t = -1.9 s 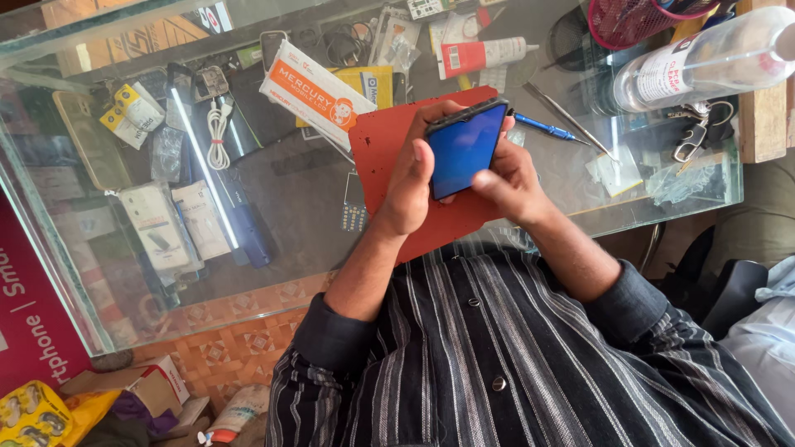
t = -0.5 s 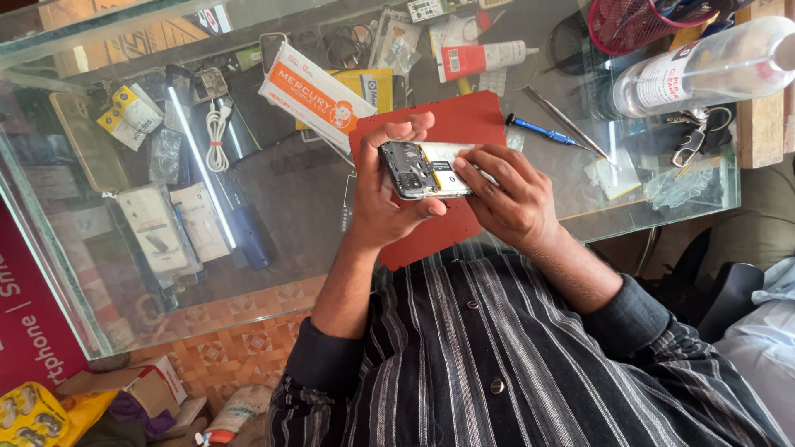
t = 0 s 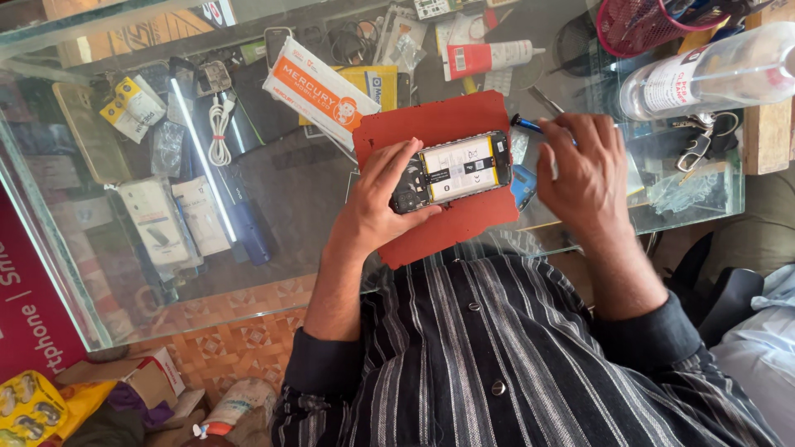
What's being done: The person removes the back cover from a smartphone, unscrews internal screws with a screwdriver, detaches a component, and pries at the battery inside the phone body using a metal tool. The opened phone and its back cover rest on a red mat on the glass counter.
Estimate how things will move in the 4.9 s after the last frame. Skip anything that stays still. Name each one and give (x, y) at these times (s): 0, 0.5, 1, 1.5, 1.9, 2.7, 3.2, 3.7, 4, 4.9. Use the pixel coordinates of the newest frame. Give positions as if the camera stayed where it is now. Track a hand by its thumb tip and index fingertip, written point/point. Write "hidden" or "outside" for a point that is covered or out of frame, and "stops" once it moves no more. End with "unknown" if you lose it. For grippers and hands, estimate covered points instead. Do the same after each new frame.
black smartphone with open back: (452, 171) (473, 156) (472, 155) (471, 153) (470, 153) (455, 155) (481, 144) stops
blue precision screwdriver: (534, 127) (535, 146) (478, 172) (458, 186) (453, 185) (437, 185) (472, 161) (460, 171) (489, 155) (520, 135)
red work mat: (436, 179) (436, 179) (436, 179) (436, 179) (436, 179) (438, 177) (465, 167) stops
left hand: (437, 209)/(416, 139) (463, 200)/(437, 120) (439, 190)/(417, 128) (441, 192)/(417, 127) (442, 192)/(416, 131) (402, 209)/(368, 180) (452, 205)/(425, 147) (442, 190)/(440, 156) (447, 184)/(444, 174) (463, 175)/(454, 171)
right hand: (547, 149)/(543, 120) (520, 152)/(553, 124) (474, 177)/(500, 161) (465, 186)/(481, 175) (459, 189)/(456, 187) (447, 197)/(452, 175) (465, 173)/(479, 143) (464, 183)/(477, 159) (486, 167)/(509, 134) (509, 151)/(551, 106)

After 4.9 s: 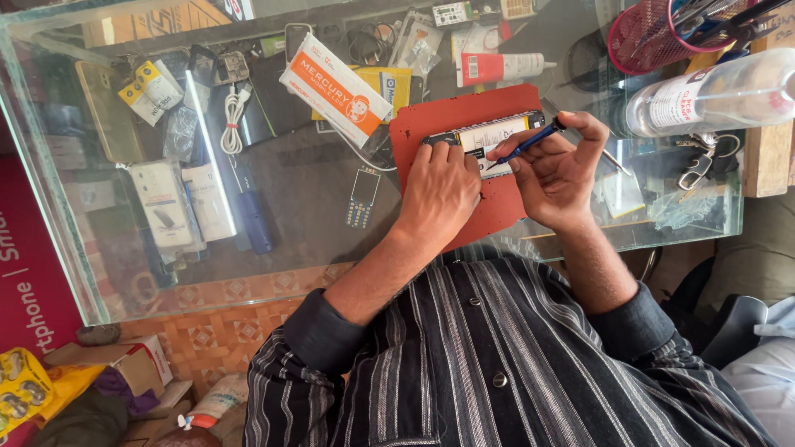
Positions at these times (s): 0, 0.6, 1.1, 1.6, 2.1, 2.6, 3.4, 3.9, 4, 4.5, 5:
blue precision screwdriver: (528, 143) (535, 143) (534, 143) (493, 147) (463, 164) (460, 162) (472, 156) (481, 150) (487, 149) (487, 132) (464, 149)
left hand: (469, 180)/(460, 175) (463, 189)/(458, 184) (460, 182)/(452, 172) (408, 144)/(397, 131) (410, 140)/(401, 133) (411, 142)/(406, 125) (423, 145)/(422, 132) (463, 197)/(439, 150) (462, 197)/(439, 150) (466, 198)/(438, 127) (465, 193)/(434, 125)
right hand: (516, 158)/(560, 117) (521, 159)/(569, 120) (521, 157)/(568, 118) (478, 165)/(518, 133) (461, 179)/(475, 167) (451, 175)/(466, 156) (468, 172)/(486, 143) (475, 162)/(497, 129) (484, 159)/(505, 131) (477, 148)/(507, 113) (462, 154)/(463, 137)

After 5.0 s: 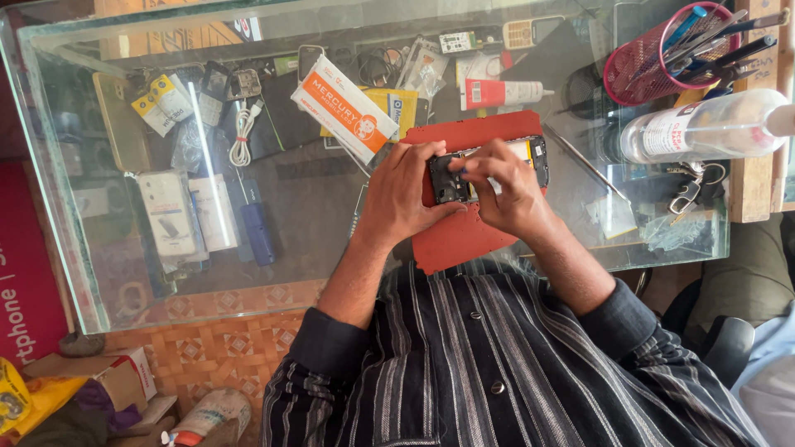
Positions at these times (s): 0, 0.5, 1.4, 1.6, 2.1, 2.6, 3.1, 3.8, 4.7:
blue precision screwdriver: (467, 169) (474, 161) (473, 160) (476, 158) (485, 156) (489, 138) (484, 148) (469, 152) (466, 155)
left hand: (466, 211)/(439, 145) (463, 212)/(435, 141) (462, 209)/(443, 179) (457, 205)/(442, 181) (457, 206)/(446, 175) (454, 213)/(447, 180) (425, 167)/(428, 155) (408, 159)/(417, 155) (409, 161)/(417, 157)
right hand: (465, 174)/(467, 158) (467, 174)/(482, 144) (475, 169)/(478, 137) (464, 165)/(474, 131) (481, 168)/(492, 130) (474, 156)/(510, 123) (473, 162)/(503, 137) (461, 165)/(487, 139) (451, 165)/(468, 144)

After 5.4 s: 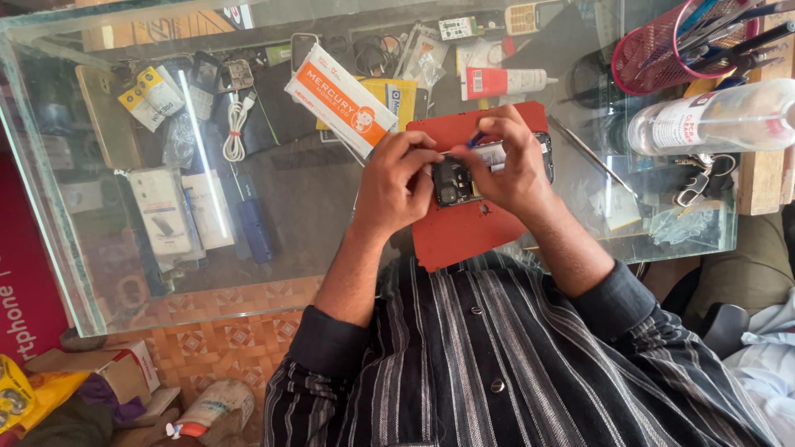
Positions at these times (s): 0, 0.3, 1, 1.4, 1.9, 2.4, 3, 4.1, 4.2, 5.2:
blue precision screwdriver: (473, 140) (480, 134) (474, 146) (491, 171) (523, 155) (480, 141) (451, 156) (453, 155) (455, 157) (428, 197)
left hand: (426, 167)/(435, 159) (437, 173)/(453, 159) (436, 172)/(449, 160) (434, 174)/(451, 161) (426, 159)/(439, 146) (420, 154)/(432, 145) (428, 158)/(432, 139) (435, 179)/(436, 155) (435, 179)/(438, 154) (411, 159)/(427, 147)
right hand: (458, 155)/(482, 121) (464, 151)/(493, 112) (474, 153)/(482, 127) (478, 166)/(477, 135) (516, 130)/(506, 115) (463, 155)/(497, 115) (440, 167)/(455, 149) (444, 170)/(459, 138) (447, 167)/(458, 135) (457, 194)/(443, 184)

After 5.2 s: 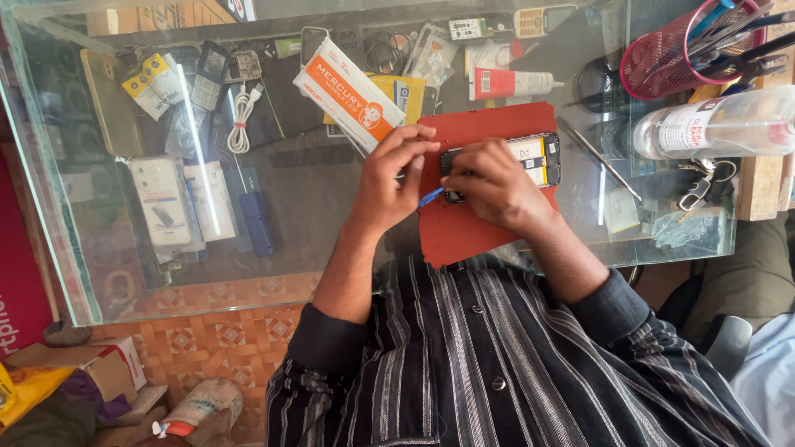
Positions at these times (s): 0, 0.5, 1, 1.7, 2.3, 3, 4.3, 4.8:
blue precision screwdriver: (434, 195) (460, 161) (469, 142) (458, 154) (470, 142) (473, 135) (459, 142) (456, 150)
left hand: (418, 156)/(435, 144) (452, 165)/(457, 153) (437, 166)/(436, 138) (461, 207)/(437, 150) stops
right hand: (462, 192)/(450, 182) (464, 178)/(466, 156) (465, 162)/(490, 133) (449, 165)/(473, 137) (453, 156)/(482, 121) (463, 151)/(491, 116) (443, 159)/(468, 122) (458, 156)/(463, 132)

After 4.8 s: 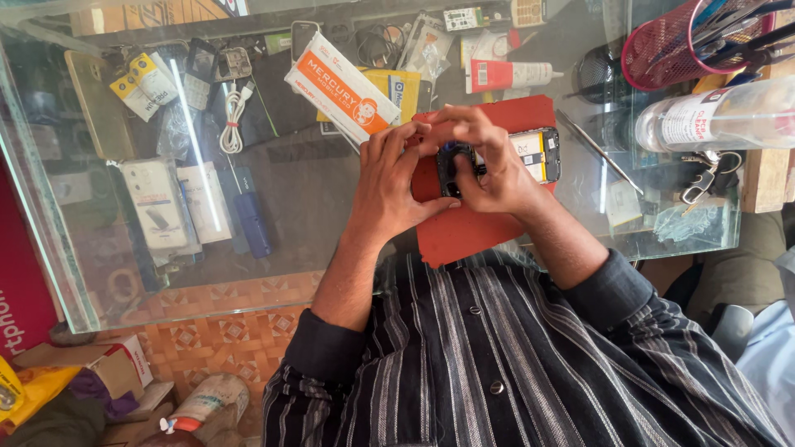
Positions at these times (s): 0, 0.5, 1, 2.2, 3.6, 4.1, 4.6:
blue precision screwdriver: (452, 147) (481, 125) (468, 172) (446, 191) (453, 189) (482, 158) (463, 170)
right hand: (455, 152)/(458, 130) (472, 144)/(503, 104) (461, 188)/(488, 159) (444, 197)/(452, 181) (445, 200)/(459, 178) (473, 173)/(510, 140) (459, 176)/(482, 154)

